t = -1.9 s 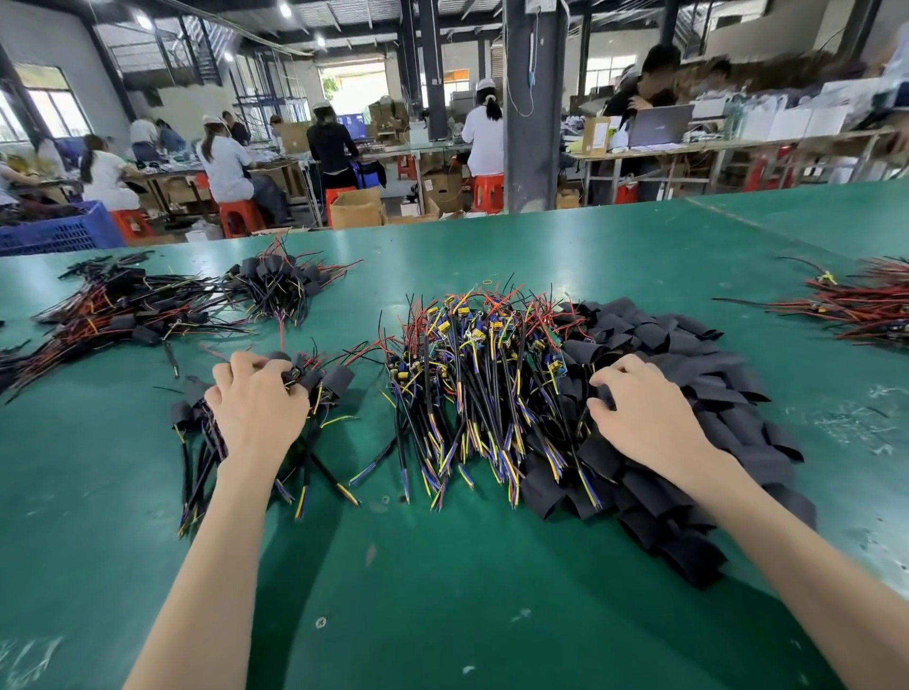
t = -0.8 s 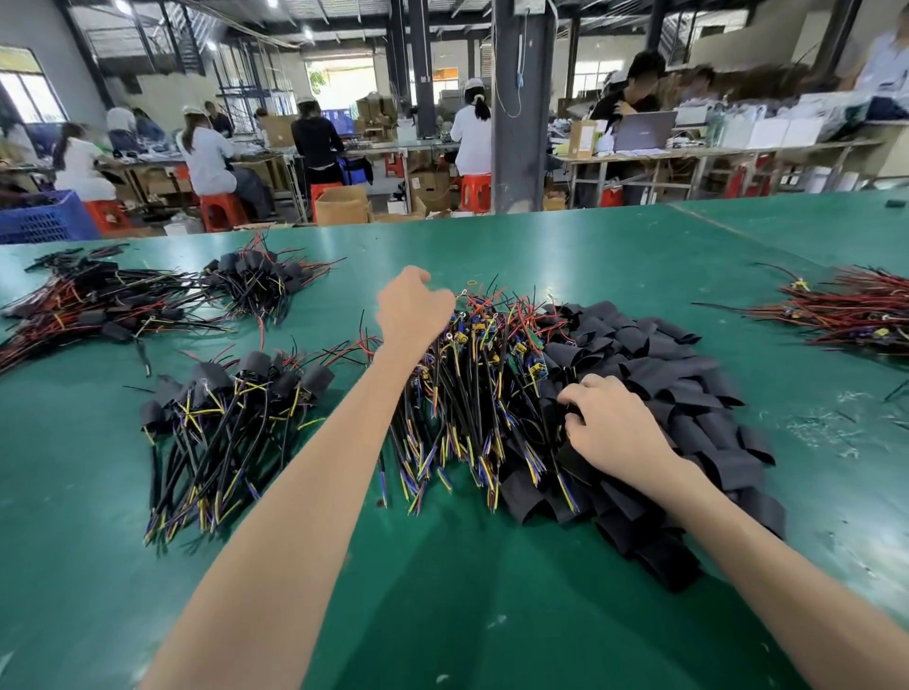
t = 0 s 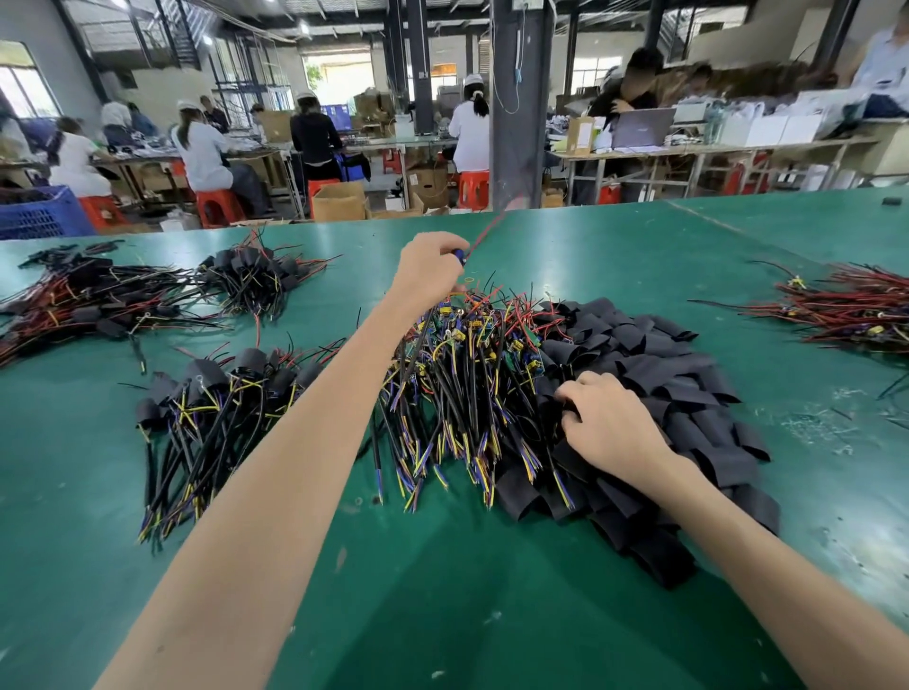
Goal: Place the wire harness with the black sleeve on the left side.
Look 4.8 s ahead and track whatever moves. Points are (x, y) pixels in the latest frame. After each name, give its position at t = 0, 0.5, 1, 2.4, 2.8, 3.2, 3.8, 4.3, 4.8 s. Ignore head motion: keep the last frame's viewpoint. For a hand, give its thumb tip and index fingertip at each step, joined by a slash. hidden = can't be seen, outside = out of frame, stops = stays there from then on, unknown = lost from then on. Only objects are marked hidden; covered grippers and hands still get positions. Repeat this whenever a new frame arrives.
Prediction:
wire harness with red lead: (454, 258) (411, 334) (405, 377) (407, 387) (404, 383) stops
black sleeve: hidden (575, 403) (571, 443) (553, 392) (546, 397) (548, 385) (550, 390) (548, 381) (549, 377)
left hand: (444, 266)/(462, 243) (424, 336)/(426, 337) (416, 370)/(418, 376) (418, 380)/(427, 390) (416, 378)/(425, 388) (413, 374)/(424, 384) (417, 380)/(427, 387) (418, 375)/(425, 382) (417, 373)/(424, 373)
right hand: (572, 406)/(558, 394) (562, 409)/(552, 391) (554, 471)/(553, 435) (552, 405)/(525, 380) (532, 407)/(518, 376) (544, 395)/(537, 349) (530, 404)/(528, 343) (529, 400)/(532, 339) (531, 399)/(538, 339)

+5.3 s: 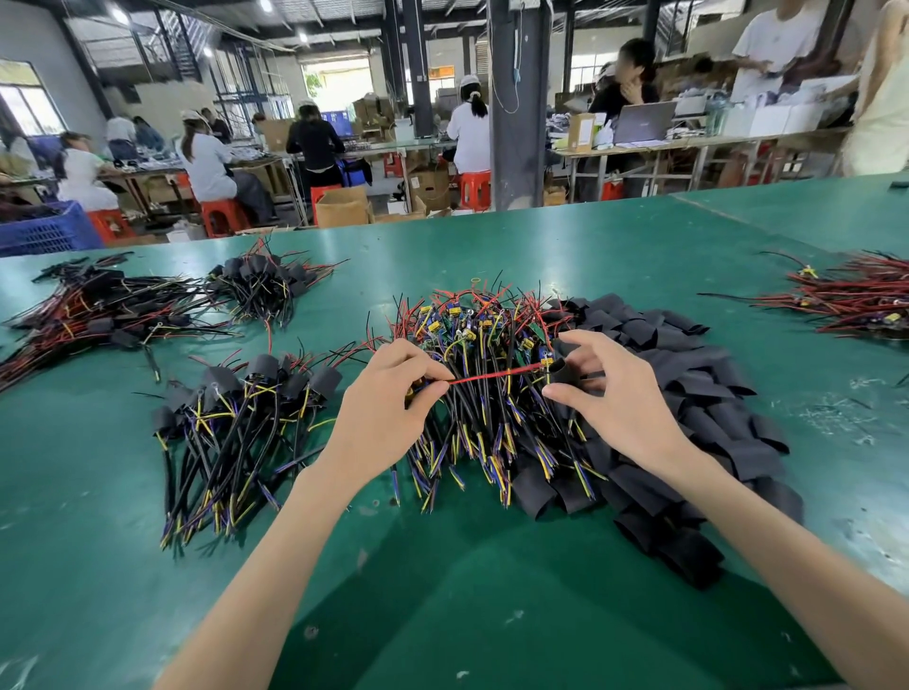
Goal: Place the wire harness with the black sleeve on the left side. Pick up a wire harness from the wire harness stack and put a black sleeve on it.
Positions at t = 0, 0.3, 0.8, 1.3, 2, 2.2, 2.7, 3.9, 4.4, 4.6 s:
wire harness with red lead: (425, 384) (427, 389) (464, 396) (494, 406) (501, 413) (499, 412) (495, 415) (496, 415) (440, 364) (316, 315)
black sleeve: (564, 373) (568, 377) (536, 396) (528, 404) (522, 411) (515, 412) (507, 416) (504, 414) (450, 362) (325, 309)
left hand: (441, 381)/(448, 379) (443, 388)/(450, 384) (479, 403)/(482, 382) (497, 422)/(500, 397) (492, 418)/(503, 395) (490, 420)/(494, 385) (499, 425)/(491, 378) (486, 415)/(489, 409) (423, 366)/(441, 359) (303, 325)/(310, 306)
right hand: (543, 389)/(554, 335) (543, 396)/(545, 336) (520, 414)/(509, 364) (515, 419)/(501, 369) (510, 428)/(533, 421) (505, 430)/(528, 426) (503, 438)/(511, 428) (508, 429)/(508, 404) (581, 340)/(581, 337) (623, 373)/(636, 370)

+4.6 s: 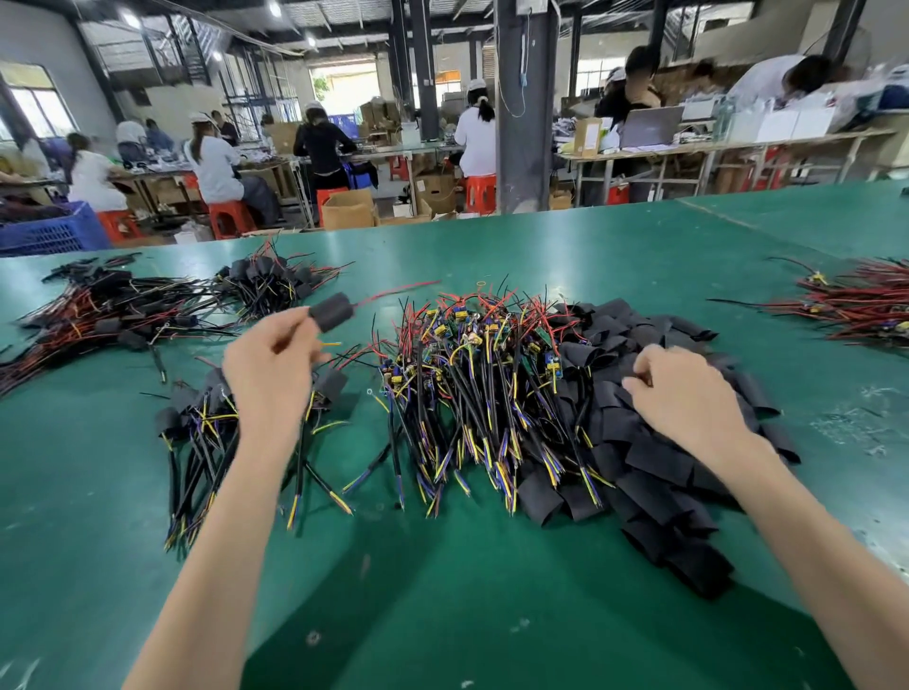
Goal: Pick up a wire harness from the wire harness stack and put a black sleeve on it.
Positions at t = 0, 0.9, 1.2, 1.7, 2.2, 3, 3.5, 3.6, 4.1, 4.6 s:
wire harness with red lead: (322, 317) (339, 400) stops
black sleeve: (331, 312) (345, 392) stops
wire harness with red lead: hidden (416, 350) (427, 334) (441, 321) (460, 322) (440, 386) (433, 388) (433, 387) (489, 390) (499, 393)
black sleeve: hidden (622, 386) (607, 385) (604, 383) (592, 374) (579, 371) (579, 363) (576, 363) (542, 393) (535, 401)
left hand: (309, 327)/(316, 309) (415, 345)/(412, 349) (432, 331)/(431, 341) (446, 298)/(444, 309) (448, 313)/(460, 331) (429, 375)/(448, 376) (419, 377)/(440, 373) (420, 377)/(438, 371) (476, 383)/(495, 376) (481, 384)/(498, 378)
right hand: (631, 378)/(643, 375) (603, 402)/(631, 376) (591, 397)/(612, 370) (587, 390)/(605, 365) (576, 389)/(591, 361) (568, 395)/(568, 360) (568, 389)/(568, 348) (567, 391)/(568, 349) (528, 411)/(534, 372) (520, 420)/(521, 380)

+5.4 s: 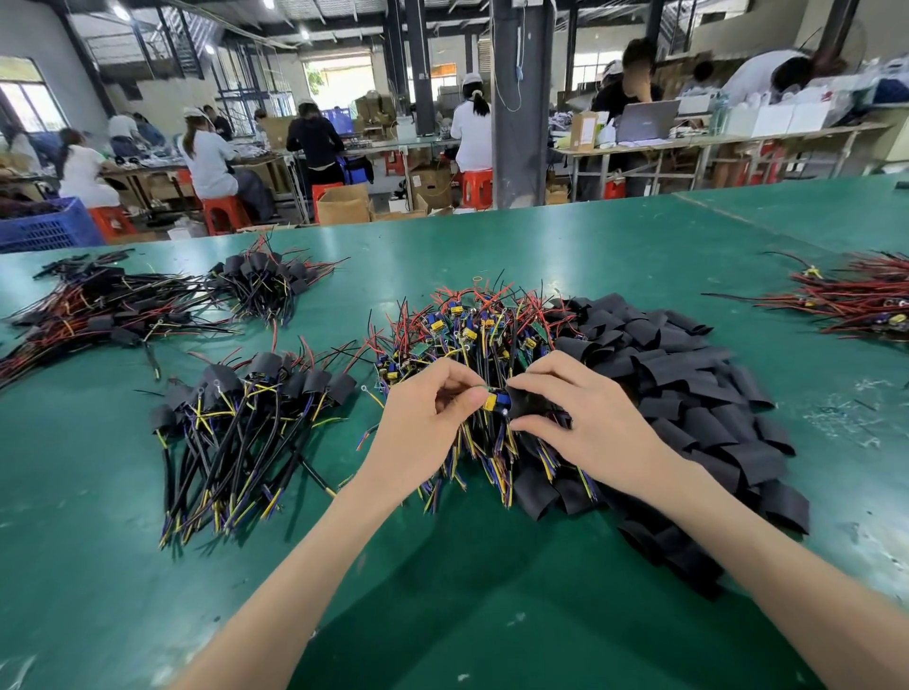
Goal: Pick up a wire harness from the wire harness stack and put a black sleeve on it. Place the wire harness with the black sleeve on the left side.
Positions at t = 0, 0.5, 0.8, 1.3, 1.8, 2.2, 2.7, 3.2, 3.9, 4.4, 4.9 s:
wire harness with red lead: (494, 401) (505, 410) (505, 411) (506, 411) (489, 388) (263, 367) (269, 374) stops
black sleeve: (528, 404) (531, 410) (525, 413) (526, 411) (501, 385) (269, 361) stops
wire harness with red lead: hidden hidden hidden hidden hidden (389, 376) (389, 376) (390, 374) (409, 362) (411, 343) (410, 323)
black sleeve: hidden hidden hidden hidden hidden hidden hidden (603, 423) (603, 418) (597, 382) (590, 365)
left hand: (479, 392)/(487, 390) (494, 406)/(495, 404) (498, 412)/(494, 404) (494, 409)/(498, 409) (476, 387)/(481, 385) (250, 368)/(246, 339) (361, 367)/(361, 360) (392, 381)/(385, 397) (418, 348)/(414, 343) (416, 324)/(417, 323) (442, 296)/(444, 299)
right hand: (511, 421)/(511, 383) (514, 426)/(507, 385) (509, 432)/(500, 395) (510, 427)/(505, 395) (506, 419)/(504, 353) (586, 373)/(552, 353) (620, 382)/(577, 352) (629, 377)/(611, 363) (588, 443)/(580, 404) (600, 403)/(568, 372) (579, 379)/(569, 340)

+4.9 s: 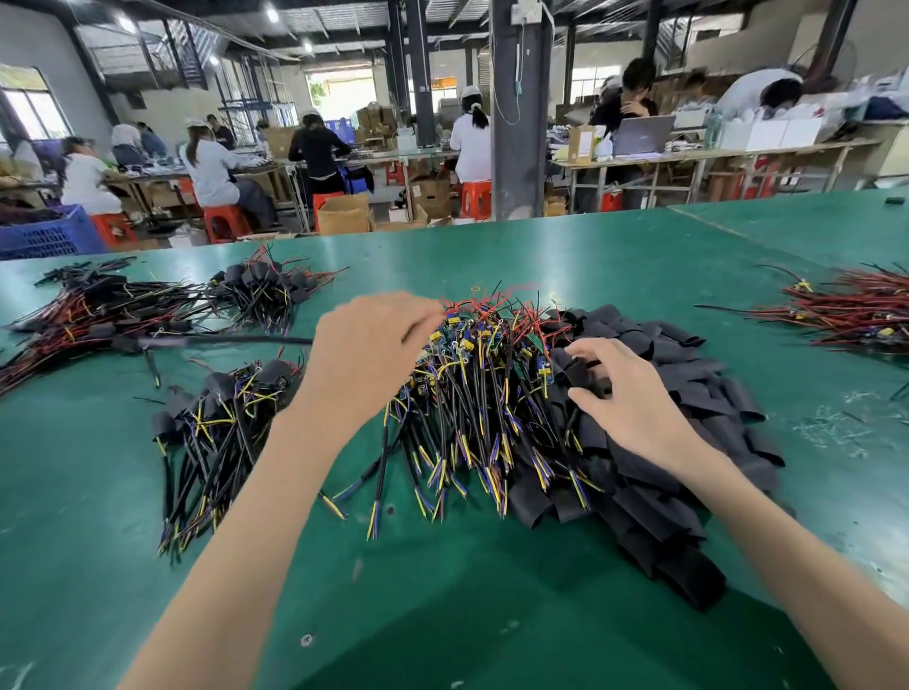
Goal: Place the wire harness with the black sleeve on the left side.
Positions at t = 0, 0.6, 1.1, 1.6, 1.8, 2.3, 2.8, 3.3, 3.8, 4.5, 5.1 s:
wire harness with red lead: (408, 334) (420, 374) (428, 385) (426, 389) (424, 388) (452, 395) (459, 406) (483, 401) (487, 409) (500, 396) (493, 414)
black sleeve: (584, 376) (548, 393) (556, 379) (558, 379) (557, 375) (546, 390) (538, 394) (524, 404) (523, 410) (532, 399) (519, 411)
left hand: (438, 308)/(441, 311) (429, 364)/(436, 365) (441, 377)/(444, 376) (424, 393)/(430, 397) (421, 395)/(427, 400) (466, 398)/(472, 382) (471, 404)/(471, 375) (485, 405)/(475, 375) (489, 410)/(479, 389) (488, 394)/(446, 333) (478, 414)/(483, 426)
right hand: (573, 389)/(564, 352) (540, 411)/(531, 360) (546, 397)/(547, 346) (546, 399)/(540, 344) (546, 397)/(542, 340) (552, 404)/(531, 359) (540, 411)/(517, 364) (524, 423)/(503, 370) (519, 432)/(505, 378) (524, 414)/(513, 379) (515, 427)/(499, 387)

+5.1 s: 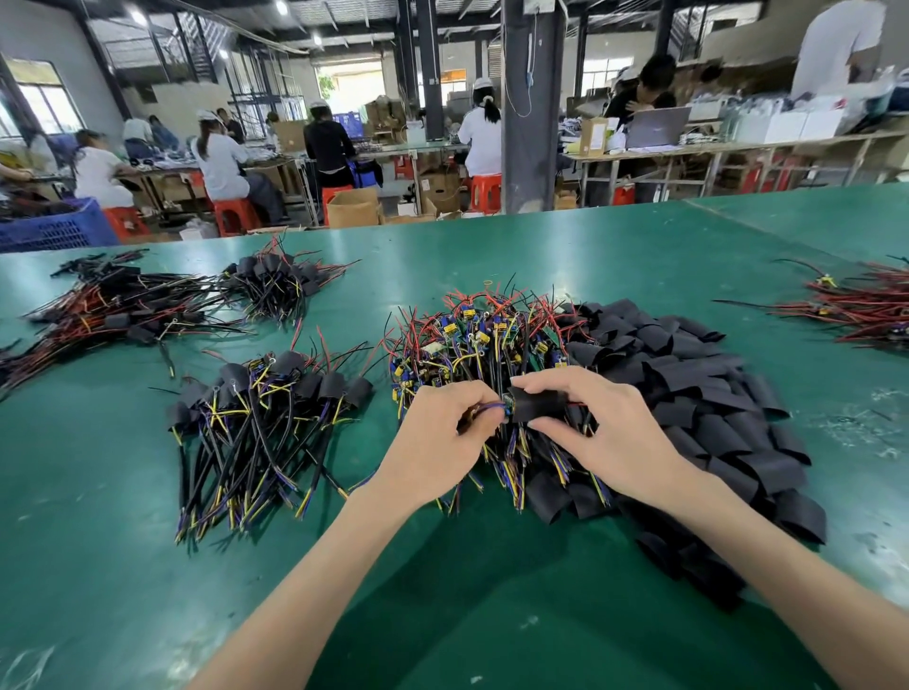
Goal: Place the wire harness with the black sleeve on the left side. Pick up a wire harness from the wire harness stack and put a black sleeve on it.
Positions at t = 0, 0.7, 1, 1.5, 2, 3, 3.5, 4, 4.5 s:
wire harness with red lead: (511, 407) (432, 342) (292, 324) (277, 354) (263, 382) stops
black sleeve: (538, 404) (445, 334) (299, 312) (282, 343) (265, 371) stops
wire harness with red lead: hidden hidden (401, 379) (401, 379) (406, 379) (402, 369) (404, 365) (397, 338) (442, 382)
black sleeve: hidden hidden hidden hidden (629, 374) (614, 374) (613, 368) (596, 363) (586, 367)
left hand: (496, 407)/(501, 419) (421, 351)/(418, 314) (282, 348)/(280, 303) (294, 369)/(260, 349) (399, 387)/(412, 388) (406, 361)/(400, 358) (397, 346)/(406, 347) (418, 317)/(435, 325) (465, 374)/(472, 392)
right hand: (534, 421)/(518, 380) (577, 362)/(571, 334) (610, 357)/(597, 360) (647, 357)/(629, 354) (667, 382)/(642, 361) (606, 384)/(619, 356) (605, 378)/(616, 356) (584, 378)/(588, 350) (579, 384)/(575, 352)

